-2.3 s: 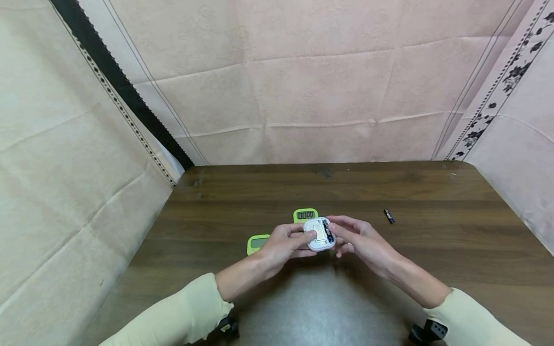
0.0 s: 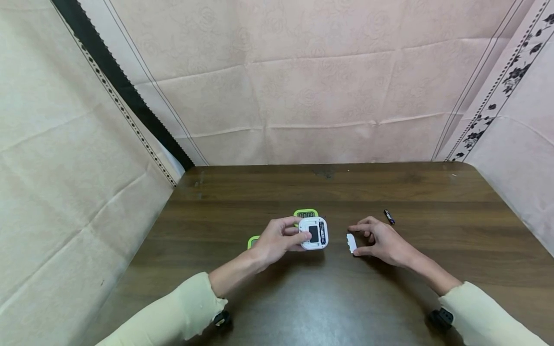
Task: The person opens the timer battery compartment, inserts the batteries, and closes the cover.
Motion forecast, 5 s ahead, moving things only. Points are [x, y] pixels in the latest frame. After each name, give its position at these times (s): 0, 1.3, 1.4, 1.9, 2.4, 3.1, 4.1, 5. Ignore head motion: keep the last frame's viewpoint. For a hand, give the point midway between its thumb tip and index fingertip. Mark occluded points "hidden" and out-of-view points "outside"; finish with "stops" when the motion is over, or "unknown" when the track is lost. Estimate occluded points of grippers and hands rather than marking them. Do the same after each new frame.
white digital timer: [313, 234] [314, 235] [314, 235] [315, 237] [316, 237] [318, 233] [309, 233] [270, 217]
white battery cover: [351, 243] [343, 235] [339, 236] [329, 236] [325, 236] [328, 233] hidden hidden
left hand: [309, 231] [310, 234] [311, 234] [312, 235] [313, 235] [315, 228] [297, 230] [259, 214]
right hand: [349, 240] [341, 231] [338, 231] [326, 231] [326, 233] [325, 235] [309, 234] [279, 247]

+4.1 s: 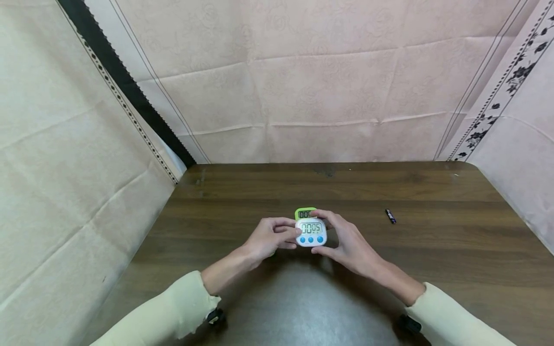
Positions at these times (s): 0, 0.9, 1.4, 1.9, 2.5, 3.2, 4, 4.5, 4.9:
white digital timer: [311, 232] [272, 215] stops
green digital timer: [259, 243] [259, 243] [259, 243] [259, 247] [259, 245] [268, 250] [292, 222] [301, 222] [307, 222]
green battery cover: hidden hidden hidden hidden hidden hidden [302, 222] [311, 223] [317, 223]
left hand: [298, 228] [261, 212] [262, 214] [262, 214] [261, 215] [254, 207] [285, 216] [295, 219] [302, 218]
right hand: [310, 233] [280, 245] [263, 246] [265, 250] [262, 251] [264, 254] [292, 217] [310, 217] [315, 219]

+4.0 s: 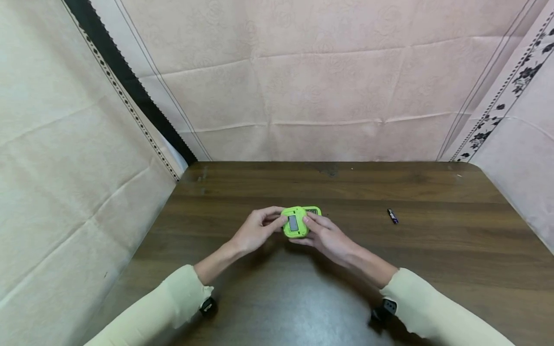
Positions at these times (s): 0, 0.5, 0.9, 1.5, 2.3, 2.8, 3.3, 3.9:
green digital timer: [295, 222] [303, 222] [310, 222] [316, 225] stops
green battery cover: [304, 221] [313, 222] [319, 222] [326, 225] stops
left hand: [287, 215] [297, 218] [304, 217] [309, 219] [313, 219] stops
right hand: [294, 216] [312, 217] [317, 219] [322, 223] [326, 220] stops

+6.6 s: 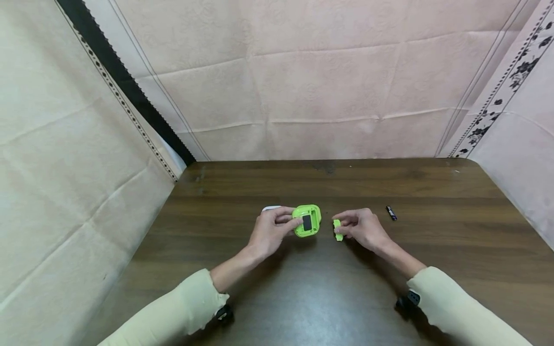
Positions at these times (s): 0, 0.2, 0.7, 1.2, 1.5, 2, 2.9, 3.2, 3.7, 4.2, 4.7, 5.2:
green digital timer: [306, 220] [307, 220] [307, 224] [309, 223] [308, 224] [310, 224] [316, 223] [317, 224] [318, 225] stops
small black battery: [391, 212] [391, 212] [391, 212] [391, 212] [392, 212] [392, 207] [351, 217] [339, 225] [330, 229] stops
left hand: [300, 217] [301, 218] [302, 220] [303, 220] [302, 220] [303, 221] [309, 219] [310, 219] stops
right hand: [333, 224] [335, 225] [359, 202] [384, 209] [386, 211] [386, 208] [349, 213] [336, 223] [329, 229] [328, 223] [322, 220] [323, 220]

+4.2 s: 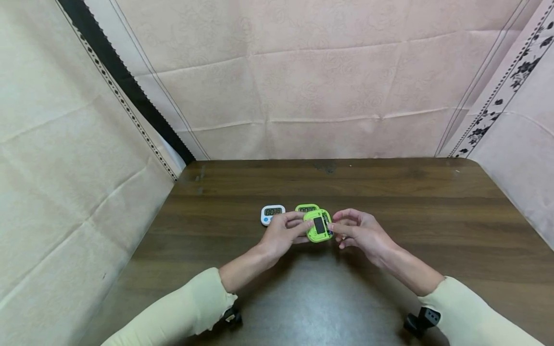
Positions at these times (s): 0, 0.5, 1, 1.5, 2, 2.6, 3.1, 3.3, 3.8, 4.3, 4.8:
green battery cover: [342, 229] [342, 229] [342, 229] [342, 229] [342, 229] [343, 229] [346, 231] [342, 226] [331, 231] stops
right hand: [328, 223] [322, 220] [322, 219] [335, 214] [343, 227] [340, 229] [342, 227] [339, 224] [329, 227] stops

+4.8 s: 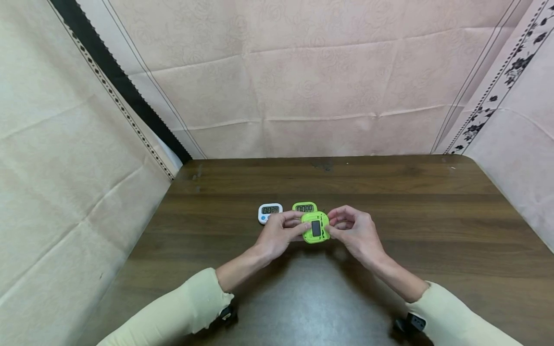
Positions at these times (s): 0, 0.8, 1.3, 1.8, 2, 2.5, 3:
right hand: [325, 224] [326, 222] [325, 223] [326, 223] [324, 223] [318, 231] [309, 230]

